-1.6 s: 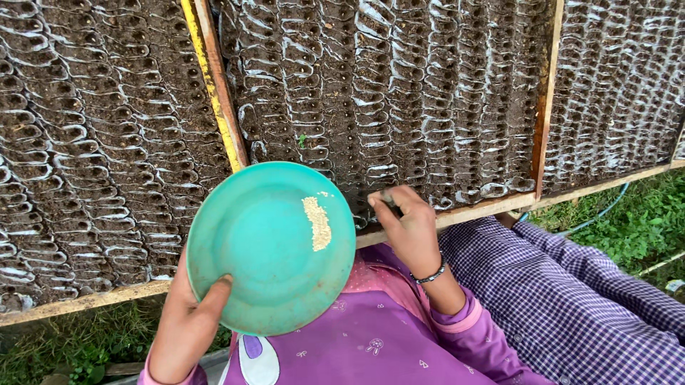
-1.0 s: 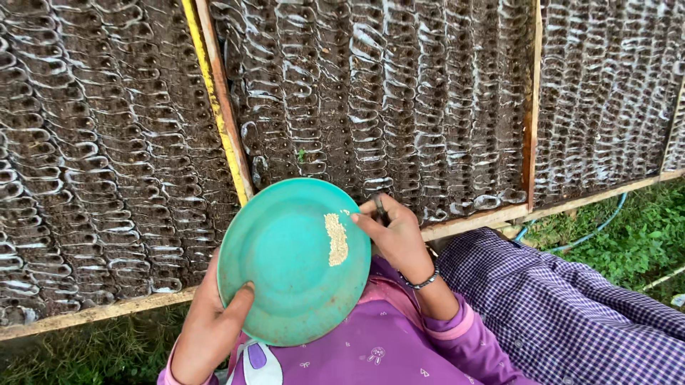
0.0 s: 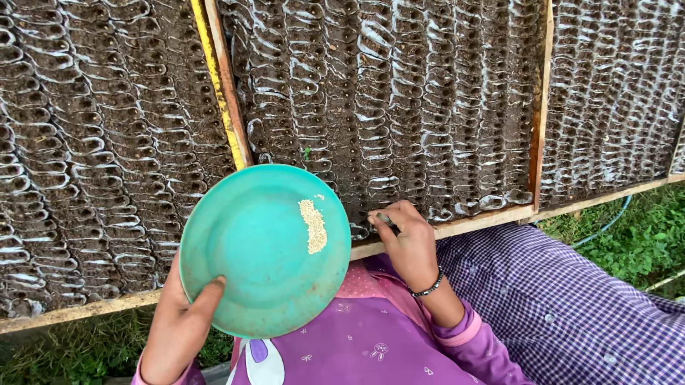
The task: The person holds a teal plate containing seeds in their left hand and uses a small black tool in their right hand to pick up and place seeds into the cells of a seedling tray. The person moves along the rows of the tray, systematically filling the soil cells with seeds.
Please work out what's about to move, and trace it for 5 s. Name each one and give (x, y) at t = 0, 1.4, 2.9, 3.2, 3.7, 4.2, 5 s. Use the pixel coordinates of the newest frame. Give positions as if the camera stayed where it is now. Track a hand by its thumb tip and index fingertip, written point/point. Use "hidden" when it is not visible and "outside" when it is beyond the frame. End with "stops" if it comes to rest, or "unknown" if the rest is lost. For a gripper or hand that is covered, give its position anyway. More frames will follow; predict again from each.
teal plate with seeds: (265, 251) (339, 36) (292, 265) (291, 262) (254, 269) (277, 268) (297, 254)
small black stick tool: (390, 224) (420, 215) (383, 207) (377, 202) (385, 238) (397, 235) (418, 238)
left hand: (220, 276)/(206, 232) (287, 60)/(267, 7) (241, 286)/(235, 239) (241, 279)/(239, 234) (202, 288)/(194, 241) (227, 281)/(228, 233) (251, 258)/(255, 210)
right hand: (375, 219)/(372, 214) (408, 201)/(400, 196) (357, 219)/(355, 203) (352, 212)/(363, 212) (369, 237)/(365, 232) (377, 232)/(371, 230) (399, 231)/(399, 229)

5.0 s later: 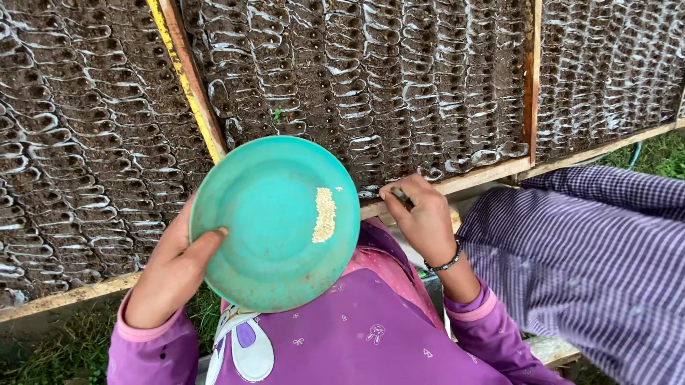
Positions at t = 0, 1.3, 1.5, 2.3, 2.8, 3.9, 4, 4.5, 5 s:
teal plate with seeds: (275, 224) (298, 216) (306, 217) (294, 216) (309, 213) (302, 204) (311, 208) (307, 205) (301, 201)
small black stick tool: (404, 199) (406, 190) (395, 182) (404, 180) (396, 175) (393, 176) (386, 174) (400, 161) (402, 153)
left hand: (224, 230)/(225, 180) (242, 213)/(249, 166) (252, 216)/(262, 169) (240, 216)/(246, 165) (258, 214)/(267, 167) (253, 208)/(254, 164) (261, 209)/(261, 167) (257, 215)/(252, 167) (254, 216)/(246, 170)
right hand: (383, 193)/(384, 192) (386, 183)/(379, 178) (371, 187)/(375, 180) (384, 171)/(380, 167) (370, 178)/(375, 170) (368, 184)/(376, 159) (360, 184)/(373, 161) (371, 169)/(369, 159) (385, 150)/(381, 151)

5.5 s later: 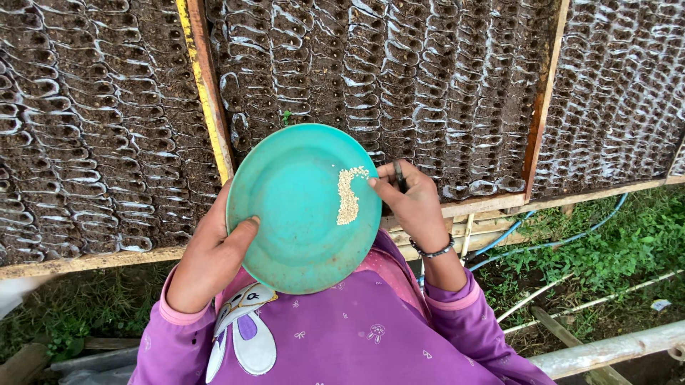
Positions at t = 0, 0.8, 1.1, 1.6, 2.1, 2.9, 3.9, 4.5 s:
teal plate with seeds: (304, 209) (295, 202) (290, 200) (300, 202) (297, 208) (239, 196) (241, 205) (245, 204)
small black stick tool: (399, 176) (405, 163) (406, 160) (393, 158) (392, 161) (440, 178) (429, 161) (419, 144)
left hand: (251, 218)/(253, 168) (241, 214)/(245, 168) (238, 213)/(242, 170) (245, 217)/(250, 169) (245, 222)/(248, 174) (190, 227)/(172, 181) (187, 233)/(178, 193) (193, 231)/(182, 192)
right hand: (374, 180)/(377, 176) (388, 154)/(383, 152) (386, 152)/(382, 148) (367, 158)/(367, 150) (368, 162)/(366, 159) (469, 173)/(439, 169) (428, 151)/(435, 155) (429, 132)/(432, 139)

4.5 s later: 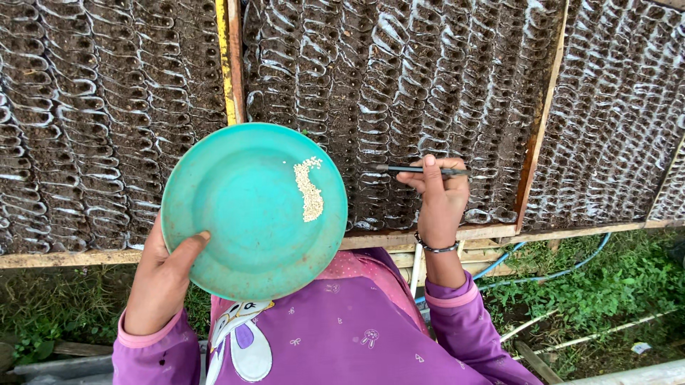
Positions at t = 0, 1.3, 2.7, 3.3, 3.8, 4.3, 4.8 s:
teal plate with seeds: (255, 212) (308, 210) (311, 195) (307, 188) (317, 187) stops
small black stick tool: (422, 170) (393, 169) (400, 160) (408, 154) (403, 150) (406, 147) (401, 144)
left hand: (204, 233)/(197, 196) (260, 222)/(259, 178) (265, 214)/(262, 172) (258, 211)/(257, 169) (269, 207)/(264, 159) stops
right hand: (431, 160)/(433, 167) (377, 170)/(379, 151) (376, 164)/(379, 164) (391, 148)/(387, 150) (384, 150)/(383, 148) (390, 146)/(391, 150) (379, 150)/(382, 149)

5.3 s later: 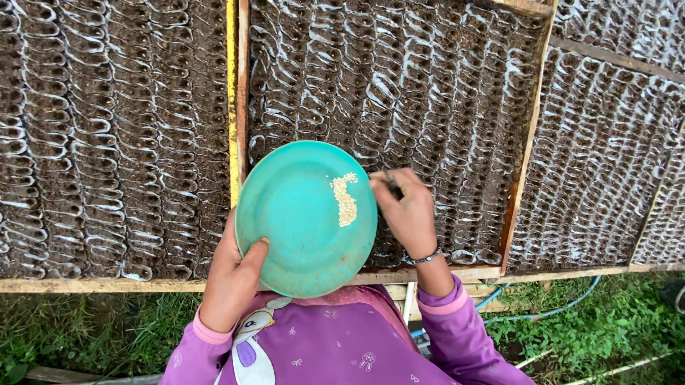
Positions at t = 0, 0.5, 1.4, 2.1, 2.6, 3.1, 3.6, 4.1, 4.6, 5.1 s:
teal plate with seeds: (306, 219) (306, 220) (301, 209) (300, 209) (299, 208) (285, 247) (324, 203) (315, 201) (310, 201) (313, 189)
small black stick tool: (393, 185) (391, 177) (394, 161) (393, 164) (392, 159) (362, 209) (403, 162) (402, 160) (399, 163) (401, 153)
left hand: (263, 238)/(257, 200) (262, 240)/(258, 202) (258, 230)/(249, 191) (256, 230)/(252, 192) (255, 230)/(249, 189) (236, 263)/(226, 229) (277, 222)/(273, 179) (271, 224)/(260, 182) (269, 225)/(260, 191) (273, 214)/(263, 178)
right hand: (375, 183)/(372, 177) (380, 177)/(384, 187) (382, 164)/(377, 160) (384, 159)/(379, 157) (382, 152)/(375, 148) (336, 209)/(348, 198) (376, 165)/(383, 167) (379, 164)/(378, 158) (375, 168)/(377, 168) (380, 155)/(380, 147)

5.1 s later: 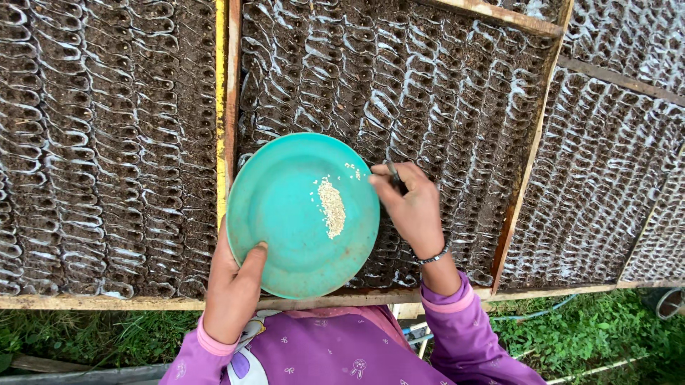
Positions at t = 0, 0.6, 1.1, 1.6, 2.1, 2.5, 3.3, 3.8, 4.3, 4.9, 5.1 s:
teal plate with seeds: (303, 215) (307, 211) (314, 207) (312, 201) (316, 204) (320, 205) (317, 195) (319, 196) (316, 192) (308, 188) (301, 185)
small black stick tool: (396, 178) (403, 173) (404, 170) (405, 163) (400, 163) (405, 162) (407, 156) (406, 154) (405, 148) (413, 127) (413, 123)
left hand: (260, 242)/(250, 202) (266, 238)/(248, 194) (271, 235)/(261, 195) (271, 230)/(259, 190) (273, 233)/(261, 192) (277, 234)/(269, 194) (277, 224)/(264, 183) (277, 225)/(264, 186) (276, 222)/(262, 182) (269, 218)/(247, 175) (262, 217)/(237, 173)
right hand: (374, 179)/(375, 169) (387, 164)/(385, 161) (378, 176)/(382, 169) (387, 160)/(385, 153) (373, 167)/(381, 166) (378, 166)/(385, 167) (386, 152)/(384, 146) (378, 158)/(382, 155) (382, 147)/(383, 137) (396, 122)/(393, 124) (394, 121)/(391, 120)

